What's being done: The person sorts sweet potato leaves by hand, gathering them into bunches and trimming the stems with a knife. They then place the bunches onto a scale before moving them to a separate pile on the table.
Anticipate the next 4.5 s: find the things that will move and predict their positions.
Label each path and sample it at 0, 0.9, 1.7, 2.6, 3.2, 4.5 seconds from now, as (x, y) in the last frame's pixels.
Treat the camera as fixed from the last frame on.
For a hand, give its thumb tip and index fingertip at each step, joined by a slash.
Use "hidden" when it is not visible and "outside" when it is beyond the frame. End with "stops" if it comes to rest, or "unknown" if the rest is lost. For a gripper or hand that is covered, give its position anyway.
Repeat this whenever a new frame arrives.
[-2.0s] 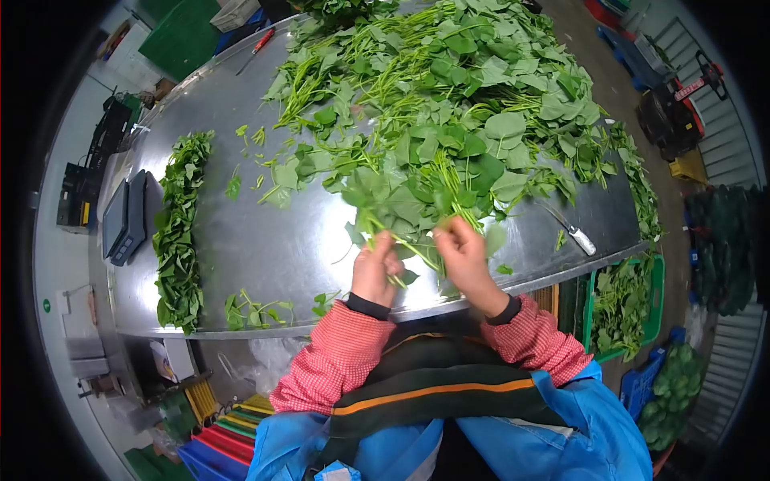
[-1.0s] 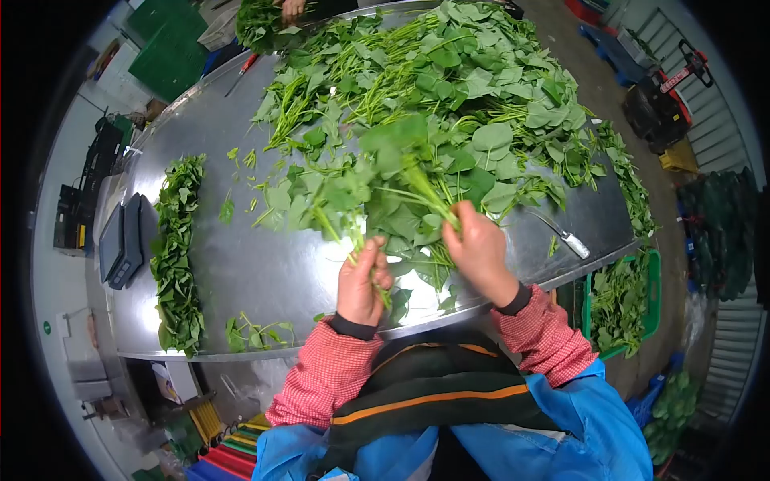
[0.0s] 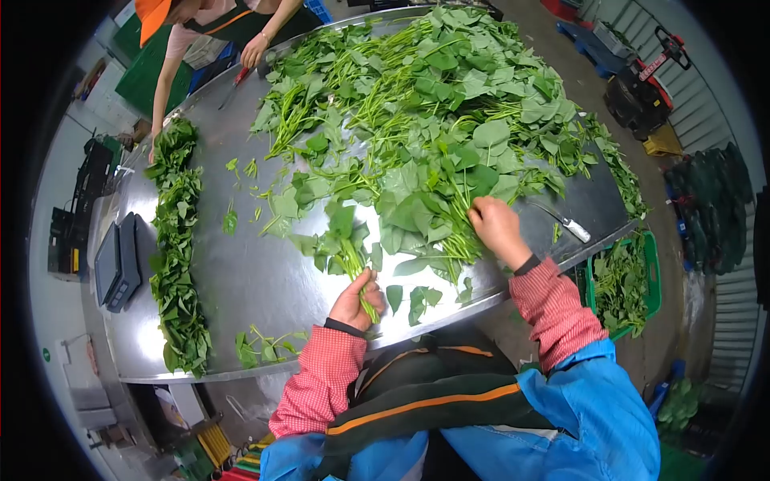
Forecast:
bunch of sweet potato leaves: (345, 250) (356, 241) (380, 206) (382, 227) (418, 202) (351, 247)
left hand: (364, 267)/(370, 273) (392, 268)/(394, 270) (413, 228)/(415, 233) (405, 240)/(408, 239) (452, 229)/(441, 224) (372, 258)/(376, 257)
right hand: (472, 208)/(480, 208) (405, 284)/(417, 280) (479, 213)/(484, 214) (474, 221)/(479, 221) (464, 241)/(472, 233) (533, 193)/(544, 195)

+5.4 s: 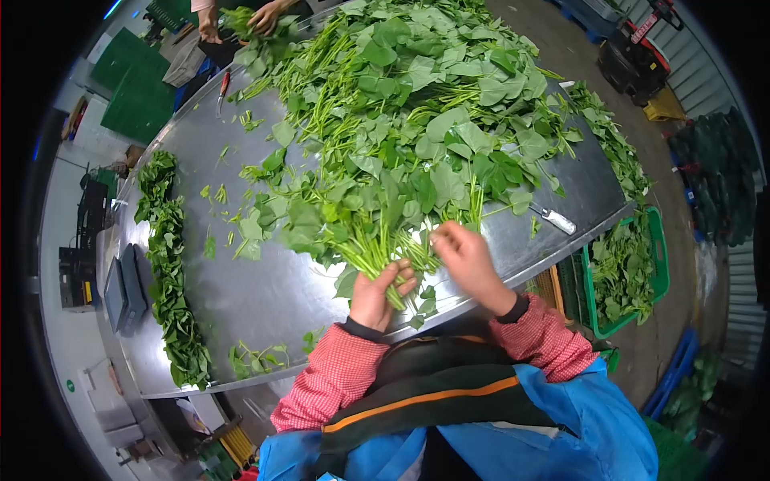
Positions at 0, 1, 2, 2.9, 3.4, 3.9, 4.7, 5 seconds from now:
bunch of sweet potato leaves: (359, 240) (322, 248) (357, 230) (301, 275) (291, 277) (283, 277) (329, 257) (291, 270)
left hand: (394, 264)/(397, 256) (342, 257)/(349, 260) (392, 257)/(391, 251) (328, 279)/(334, 275) (339, 280)/(343, 278) (321, 281)/(322, 280) (374, 274)/(372, 264) (336, 284)/(335, 277)
right hand: (434, 238)/(436, 242) (481, 206)/(492, 208) (406, 239)/(405, 245) (412, 250)/(421, 245) (394, 254)/(402, 242) (442, 214)/(439, 217) (375, 259)/(382, 257) (461, 229)/(467, 220)

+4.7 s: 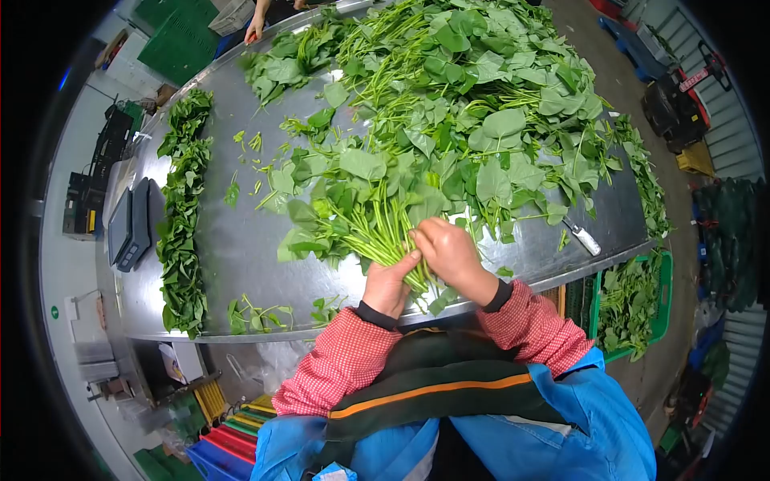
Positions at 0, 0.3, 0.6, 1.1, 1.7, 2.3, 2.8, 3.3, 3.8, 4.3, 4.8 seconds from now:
bunch of sweet potato leaves: (371, 222) (325, 229) (346, 235) (350, 227) (365, 223) (347, 233) (322, 219) (353, 216) (357, 202) (354, 218) (353, 220)
left hand: (414, 249)/(412, 239) (369, 252)/(369, 245) (378, 259)/(385, 253) (406, 255)/(403, 244) (403, 260)/(402, 248) (385, 254)/(389, 244) (359, 254)/(362, 246) (400, 258)/(401, 244) (402, 245)/(401, 234) (402, 246)/(396, 235) (403, 254)/(401, 243)
right hand: (417, 234)/(424, 235) (504, 224)/(512, 217) (450, 233)/(458, 233) (429, 230)/(436, 233) (425, 251)/(428, 262) (501, 216)/(497, 212) (431, 211)/(447, 198) (429, 186)/(430, 175) (445, 186)/(454, 174) (444, 205)/(457, 198) (425, 225)/(420, 233)

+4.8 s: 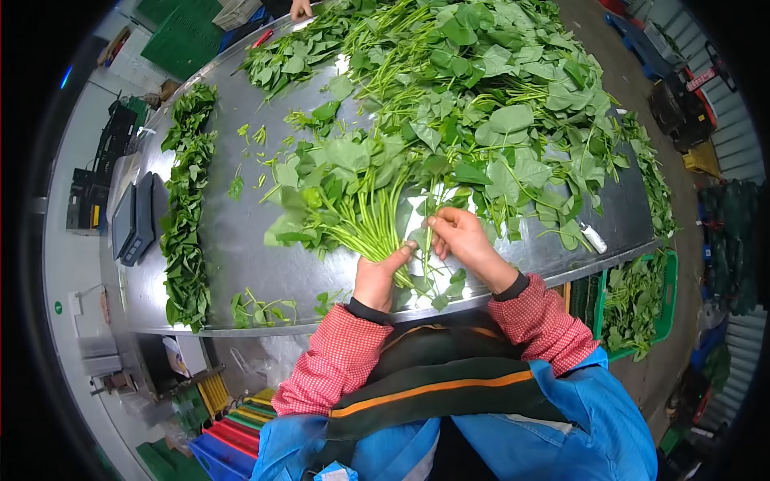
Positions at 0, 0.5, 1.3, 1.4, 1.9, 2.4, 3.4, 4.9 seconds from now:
bunch of sweet potato leaves: (357, 214) (340, 208) (311, 211) (293, 218) (357, 230) (323, 230) (361, 231) (304, 235)
left hand: (408, 249)/(406, 238) (392, 244)/(388, 229) (358, 224)/(356, 219) (341, 222)/(343, 218) (391, 255)/(395, 251) (365, 256)/(370, 249) (399, 266)/(399, 254) (249, 258)/(245, 243)
right hand: (430, 219)/(426, 227) (411, 251)/(417, 251) (430, 278)/(440, 285) (454, 279)/(467, 280) (407, 274)/(418, 272) (436, 209)/(438, 213) (413, 239)/(421, 245) (369, 333)/(369, 314)

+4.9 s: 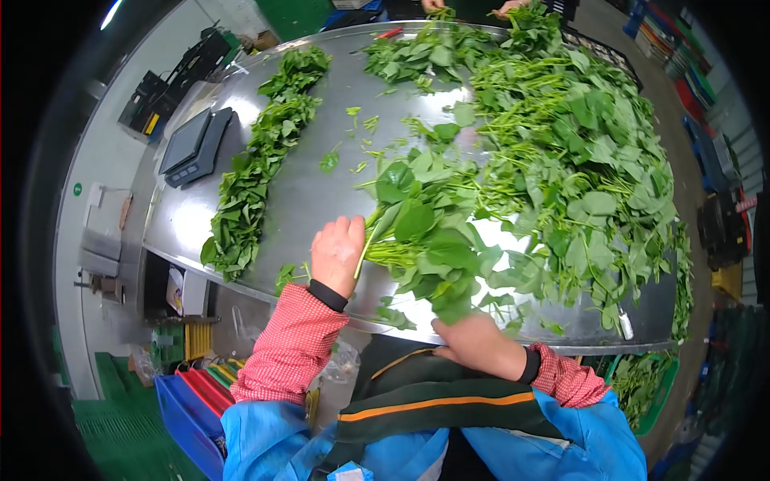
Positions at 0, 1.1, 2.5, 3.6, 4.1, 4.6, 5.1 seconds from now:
bunch of sweet potato leaves: (421, 240) (300, 165) hidden hidden hidden hidden hidden
second bunch of sweet potato leaves: hidden hidden hidden hidden hidden (542, 85) (562, 71)
single leafy sprig: (395, 186) (235, 158) (303, 156) (319, 166) stops
left hand: (355, 239)/(358, 224) (279, 224)/(287, 220) (284, 218)/(293, 219) (513, 269)/(518, 228) (510, 261)/(515, 226) stops
right hand: (441, 349)/(447, 331) (248, 242)/(225, 196) (290, 179)/(292, 166) (547, 106)/(545, 94) (537, 80)/(535, 73) (545, 96)/(541, 79) (565, 76)/(569, 64)

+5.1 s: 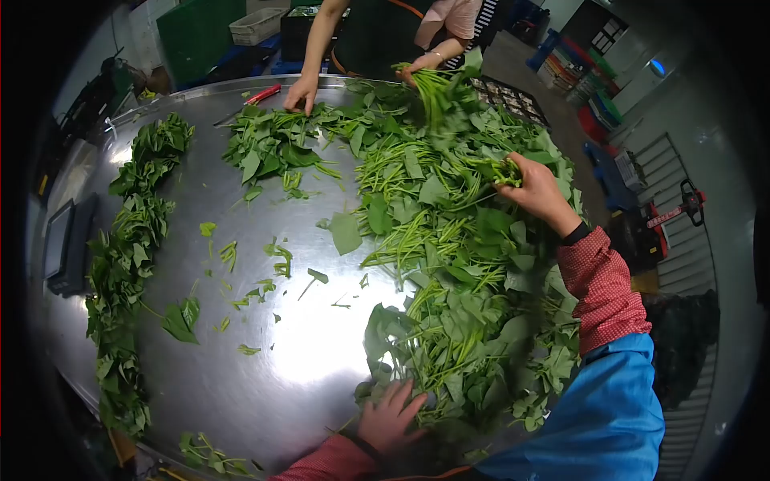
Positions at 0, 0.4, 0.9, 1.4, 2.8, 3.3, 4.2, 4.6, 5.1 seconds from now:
second bunch of sweet potato leaves: (496, 180) (474, 198) (485, 212) (580, 217) (563, 371) (441, 395) (459, 382) (460, 377) (464, 388)
handful of sweet potato stems: hidden hidden hidden hidden hidden (487, 237) (487, 237) (487, 237) (578, 262)
left hand: (425, 430)/(423, 395) (424, 430)/(423, 395) (424, 431)/(423, 396) (428, 437)/(424, 399) (572, 409)/(562, 335) (452, 402)/(447, 369) (470, 397)/(473, 367) (472, 394)/(474, 368) (473, 402)/(476, 370)
right hand: (499, 190)/(508, 169) (472, 231)/(457, 198) (493, 224)/(492, 198) (579, 217)/(591, 195) (555, 367)/(555, 350) (503, 280)/(510, 278) (495, 275)/(497, 273) (488, 264)/(493, 224) (580, 274)/(592, 264)

